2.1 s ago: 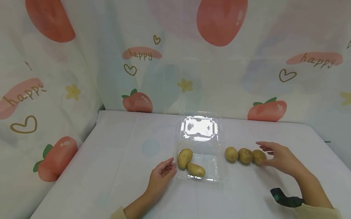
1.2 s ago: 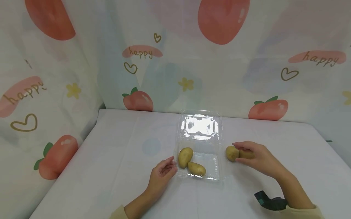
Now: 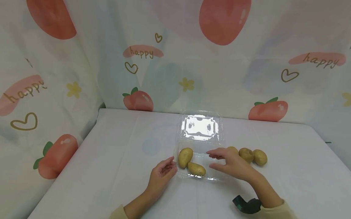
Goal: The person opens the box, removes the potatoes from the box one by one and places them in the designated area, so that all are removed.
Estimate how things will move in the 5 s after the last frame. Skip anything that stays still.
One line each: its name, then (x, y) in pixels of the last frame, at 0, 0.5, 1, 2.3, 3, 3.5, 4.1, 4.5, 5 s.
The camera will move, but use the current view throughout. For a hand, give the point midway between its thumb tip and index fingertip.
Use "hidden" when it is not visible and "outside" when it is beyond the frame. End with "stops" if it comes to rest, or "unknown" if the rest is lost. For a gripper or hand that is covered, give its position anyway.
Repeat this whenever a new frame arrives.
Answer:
slender yellow potato: (197, 170) (197, 170) (197, 170) (196, 168) (198, 165) (199, 162) (205, 158) (210, 155) (219, 154)
right hand: (214, 160) (207, 162) (205, 162) (199, 168) (201, 167) (201, 165) (206, 159) (211, 157) (220, 155)

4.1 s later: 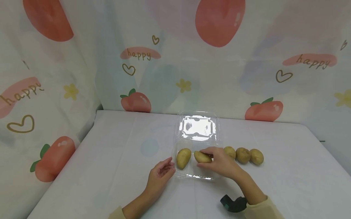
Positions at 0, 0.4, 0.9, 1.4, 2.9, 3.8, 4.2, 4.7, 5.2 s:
slender yellow potato: (203, 158) (208, 155) (217, 154) (227, 153) (235, 167) (235, 168) stops
right hand: (203, 159) (208, 157) (217, 155) (228, 153) (237, 167) (236, 168) (236, 170) stops

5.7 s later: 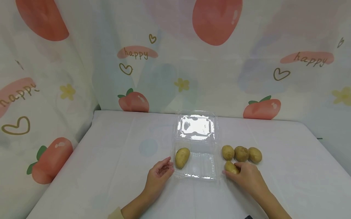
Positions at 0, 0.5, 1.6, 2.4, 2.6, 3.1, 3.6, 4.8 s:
right hand: (234, 170) (234, 170) (233, 161) (219, 156) (215, 156) (208, 157) (202, 157) (192, 156)

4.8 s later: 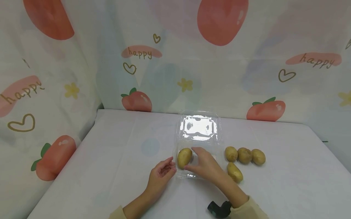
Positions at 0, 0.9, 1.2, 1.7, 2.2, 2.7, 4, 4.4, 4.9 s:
plump oval yellow potato: (185, 158) (185, 158) (184, 158) (185, 158) (184, 158) (184, 158) (189, 154) (193, 152) (201, 151)
right hand: (194, 157) (191, 159) (190, 159) (189, 160) (189, 161) (189, 160) (194, 155) (197, 153) (205, 151)

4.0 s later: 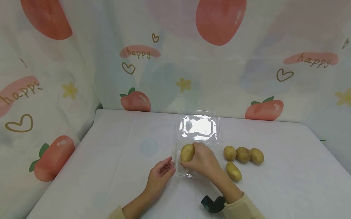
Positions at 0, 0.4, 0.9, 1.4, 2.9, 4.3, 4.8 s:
plump oval yellow potato: (188, 153) (192, 152) (200, 150) (208, 149) (226, 150) (244, 159) (248, 163)
right hand: (193, 155) (196, 153) (204, 151) (211, 151) (230, 151) (248, 160) (251, 163)

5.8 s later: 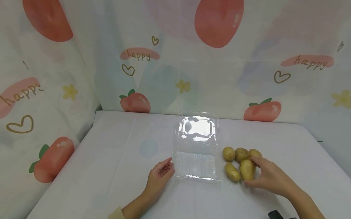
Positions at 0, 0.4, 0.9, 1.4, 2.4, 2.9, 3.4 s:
right hand: (252, 171) (252, 174) (251, 176) (252, 176) (256, 175) (260, 173) (259, 171)

